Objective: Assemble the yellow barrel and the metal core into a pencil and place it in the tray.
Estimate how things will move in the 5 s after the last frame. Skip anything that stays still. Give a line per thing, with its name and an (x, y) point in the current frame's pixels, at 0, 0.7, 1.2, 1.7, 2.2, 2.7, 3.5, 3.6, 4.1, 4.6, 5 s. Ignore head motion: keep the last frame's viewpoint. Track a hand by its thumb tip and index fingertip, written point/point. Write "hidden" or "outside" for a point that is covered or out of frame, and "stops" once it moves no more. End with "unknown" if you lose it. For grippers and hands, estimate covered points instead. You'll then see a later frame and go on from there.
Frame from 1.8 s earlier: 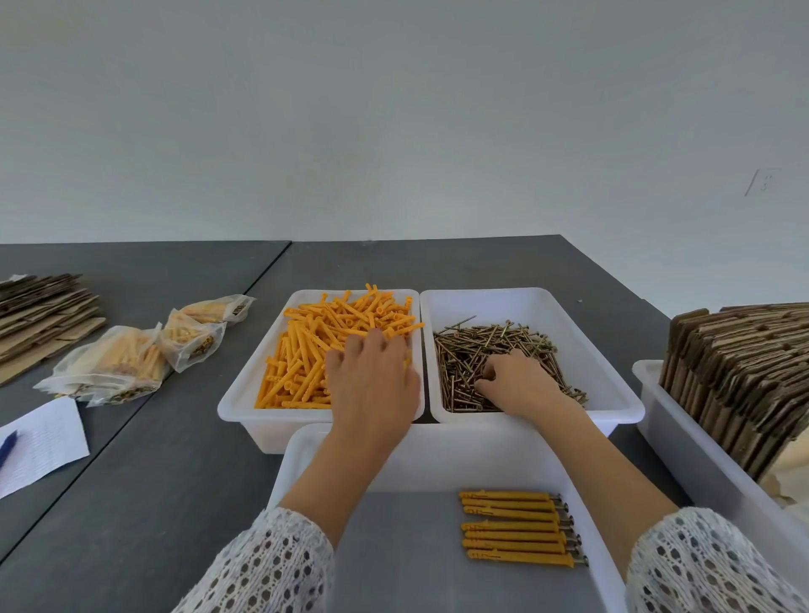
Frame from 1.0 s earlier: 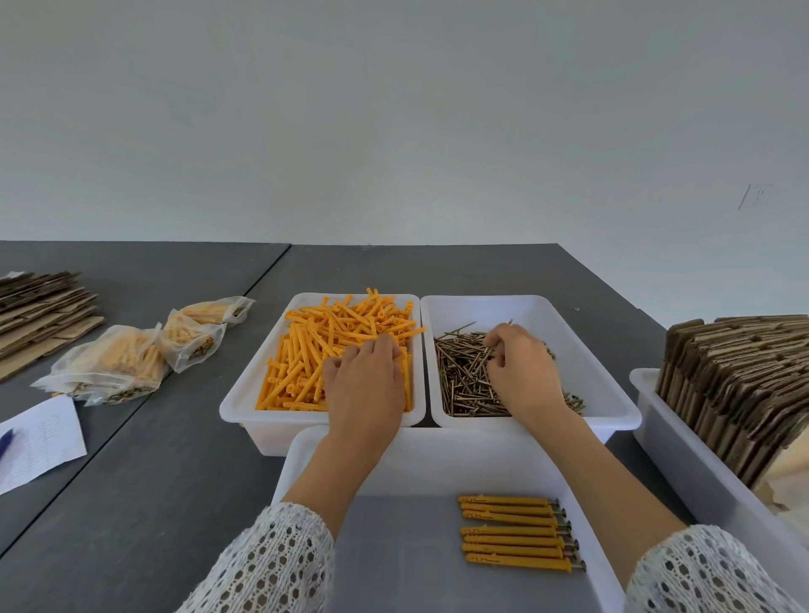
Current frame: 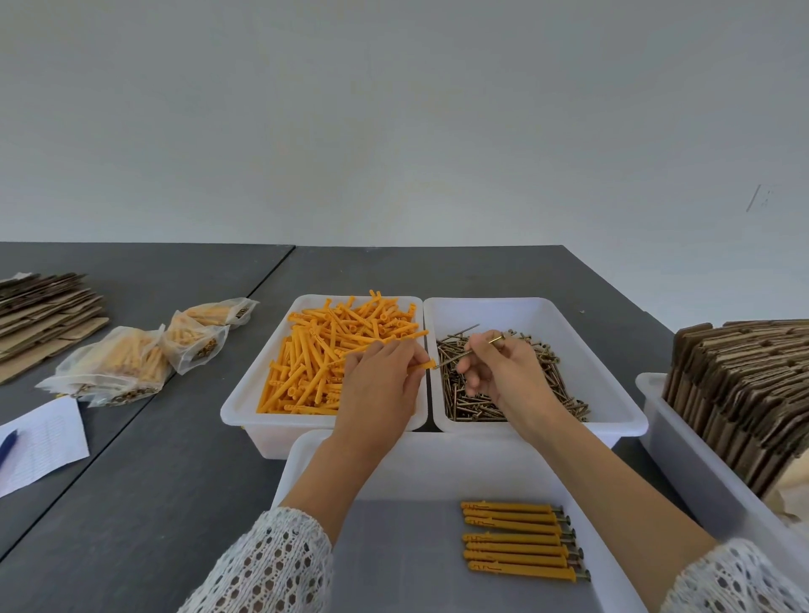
yellow plastic barrel: (423, 365) (425, 366) (528, 486) (568, 582) (523, 576) stops
metal screw core: (470, 351) (445, 361) (551, 490) (568, 538) (584, 583) stops
yellow plastic barrel: hidden hidden hidden hidden hidden hidden (398, 385) (403, 381) (407, 359) (418, 364) (420, 370)
metal screw core: hidden hidden hidden hidden hidden hidden hidden hidden (490, 327) (462, 354) (463, 349)
left hand: (415, 365)/(424, 360) (424, 365)/(431, 362) (526, 479)/(535, 475) (543, 533)/(534, 535) (575, 482)/(544, 477) (391, 369)/(381, 356) (391, 382)/(400, 381) (392, 377)/(401, 373) (393, 361)/(399, 351) (409, 367)/(411, 359) (415, 372)/(418, 362)
right hand: (471, 337)/(463, 352) (446, 336)/(430, 350) (545, 337)/(514, 340) (532, 346)/(509, 343) (527, 348)/(506, 350) (471, 393)/(477, 380) (490, 394)/(480, 393) (491, 389)/(478, 388) (508, 345)/(507, 339) (458, 355)/(491, 327) (460, 349)/(495, 323)

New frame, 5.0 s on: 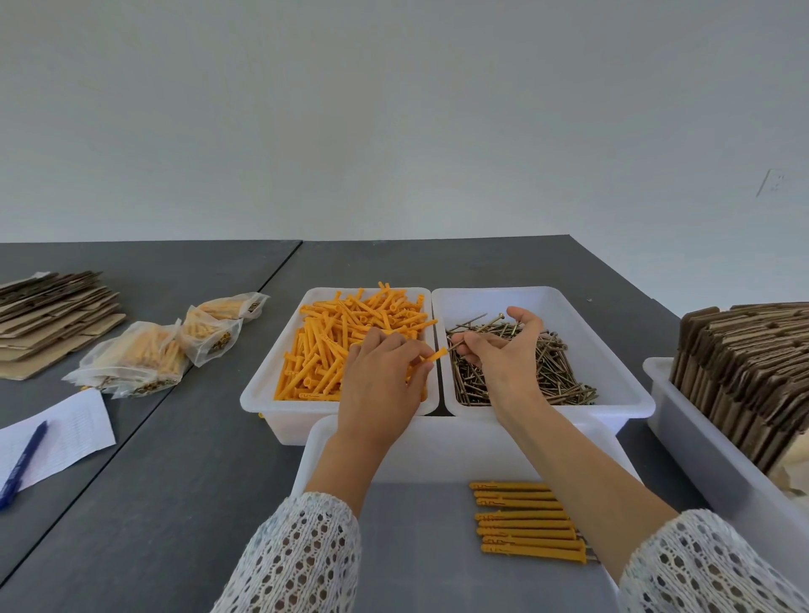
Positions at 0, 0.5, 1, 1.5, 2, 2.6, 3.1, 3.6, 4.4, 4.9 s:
yellow plastic barrel: (431, 358) (430, 354) (429, 355) (551, 471) (575, 565) (539, 564) stops
metal screw core: (473, 337) (452, 340) (447, 345) (578, 468) (597, 570) stops
yellow plastic barrel: hidden hidden hidden hidden hidden hidden hidden hidden (429, 347) (453, 365)
metal screw core: hidden hidden hidden hidden hidden hidden hidden (525, 337) (526, 331) (493, 347)
left hand: (426, 360)/(428, 350) (425, 357)/(425, 354) (425, 355)/(426, 356) (549, 466)/(551, 466) (564, 554)/(560, 542) (565, 452)/(548, 468) (389, 370)/(388, 364) (402, 352)/(401, 345) (421, 344)/(428, 347) (452, 363)/(444, 376)
right hand: (470, 336)/(503, 310) (459, 329)/(446, 341) (495, 338)/(475, 342) (539, 345)/(524, 339) (534, 347)/(517, 342) (495, 379)/(499, 365) (514, 380)/(518, 390) (524, 343)/(518, 334) (508, 337)/(491, 349) (473, 345)/(495, 335)

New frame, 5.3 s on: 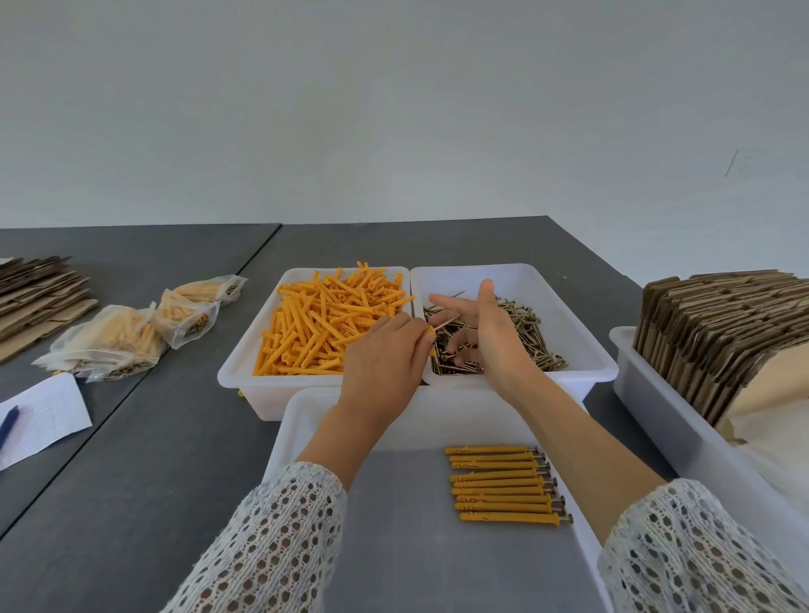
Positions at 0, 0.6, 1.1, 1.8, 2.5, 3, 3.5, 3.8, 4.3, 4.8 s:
yellow plastic barrel: (431, 332) (527, 439) (558, 520) (557, 520) (508, 527) stops
metal screw core: (445, 324) (547, 437) (574, 520) (567, 526) stops
yellow plastic barrel: hidden (398, 355) (398, 355) (398, 355) (409, 353) (415, 347) (417, 348) (422, 343) (426, 337) (431, 332)
metal screw core: hidden hidden hidden hidden hidden hidden (483, 318) (493, 315) (492, 312) (450, 322)
left hand: (427, 326)/(423, 337) (536, 434)/(516, 447) (556, 519)/(539, 499) (571, 524)/(545, 490) (395, 342)/(398, 328) (413, 342)/(416, 335) (420, 343)/(429, 330) (421, 339)/(424, 332) (421, 336)/(422, 332) (430, 331)/(429, 331)
right hand: (485, 280)/(432, 297) (509, 303)/(486, 306) (495, 312)/(479, 311) (493, 316)/(474, 314) (468, 361)/(478, 363) (478, 342)/(474, 345) (479, 318)/(473, 323) (482, 320)/(503, 297) (486, 309)/(509, 296) (509, 296)/(480, 311)

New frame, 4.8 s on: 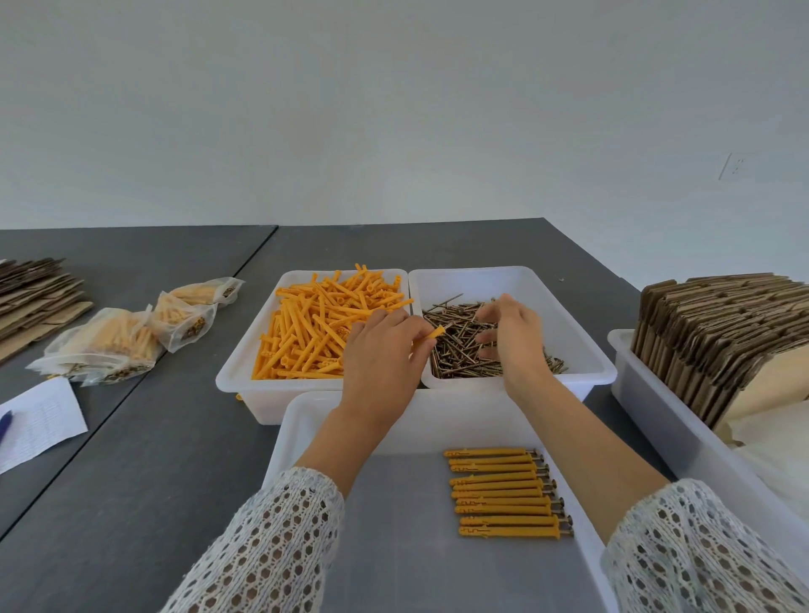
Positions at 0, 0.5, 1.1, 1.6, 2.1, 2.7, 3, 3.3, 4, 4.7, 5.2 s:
yellow plastic barrel: (431, 335) (552, 532) (545, 545) (514, 543) stops
metal screw core: (450, 325) (577, 537) stops
yellow plastic barrel: hidden (379, 348) (379, 348) (400, 339) (407, 325) (423, 314) (440, 324) (439, 327) (436, 322) (544, 543) (553, 560)
metal screw core: hidden hidden hidden hidden hidden (519, 272) (515, 296) (488, 297) (457, 296) (583, 540) (581, 560)
left hand: (430, 334)/(429, 334) (545, 526)/(544, 521) (577, 510)/(549, 497) (392, 337)/(394, 324) (389, 326)/(389, 321) (410, 327)/(411, 322) (430, 330)/(425, 339) (430, 334)/(423, 341) (427, 330)/(426, 334) (526, 545)/(522, 529) (545, 548)/(521, 525)
right hand: (508, 299)/(480, 314) (513, 317)/(501, 313) (507, 319)/(493, 315) (472, 351)/(474, 353) (484, 358)/(480, 361) (521, 302)/(507, 295) (490, 296)/(481, 292) (480, 294)/(453, 309) (458, 288)/(429, 301) (534, 307)/(507, 307) (531, 307)/(504, 310)

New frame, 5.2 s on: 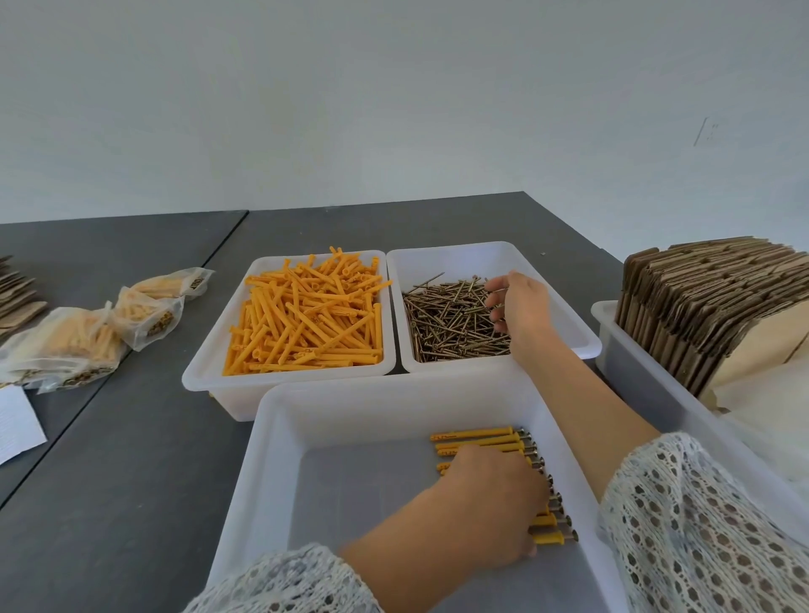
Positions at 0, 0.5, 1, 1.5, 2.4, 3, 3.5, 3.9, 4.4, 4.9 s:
yellow plastic barrel: (544, 538) (508, 536) stops
yellow plastic barrel: hidden hidden hidden (388, 311) (402, 311) (475, 344) (488, 415) (499, 474) (513, 550) (513, 550)
metal screw core: hidden hidden hidden (466, 283) (442, 285) (495, 327) (523, 404) (547, 468) (578, 552) (578, 552)
left hand: (535, 527)/(510, 507) (493, 365)/(474, 378) (353, 333)/(358, 337) (370, 310)/(380, 306) (392, 316)/(398, 313) (469, 352)/(474, 349) unknown
right hand: (513, 283)/(486, 288) (470, 323)/(459, 326) (467, 343)/(470, 348) (473, 289)/(474, 301) (442, 284)/(436, 289) (496, 276)/(480, 277) unknown

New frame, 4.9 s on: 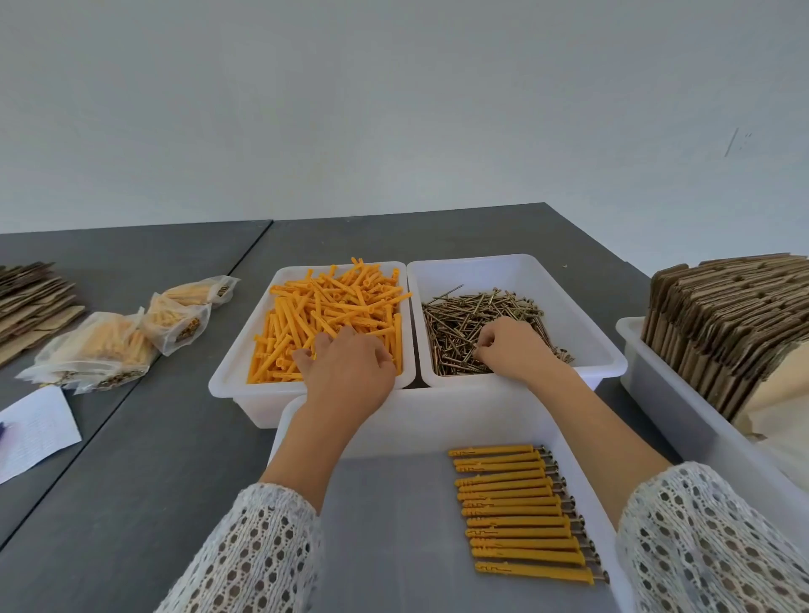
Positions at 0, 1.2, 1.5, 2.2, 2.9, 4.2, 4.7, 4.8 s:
yellow plastic barrel: hidden (412, 328) (409, 319) (590, 571) hidden hidden hidden hidden
metal screw core: hidden (467, 304) (437, 302) (607, 571) hidden hidden hidden hidden
yellow plastic barrel: hidden hidden hidden hidden hidden (420, 333) (427, 314) (435, 311)
metal screw core: hidden hidden hidden (539, 303) (533, 304) (474, 308) (453, 294) (455, 291)
left hand: (379, 354)/(388, 362) (415, 324)/(415, 325) (414, 316)/(414, 317) (587, 554)/(572, 547) (544, 402)/(523, 422) (410, 334)/(414, 331) (413, 324)/(417, 323) (423, 323)/(430, 323)
right hand: (480, 350)/(485, 360) (480, 280)/(471, 283) (441, 300)/(426, 299) (525, 298)/(529, 294) (523, 300)/(524, 298) (504, 289)/(504, 290) (493, 276)/(468, 290) (524, 287)/(499, 287)

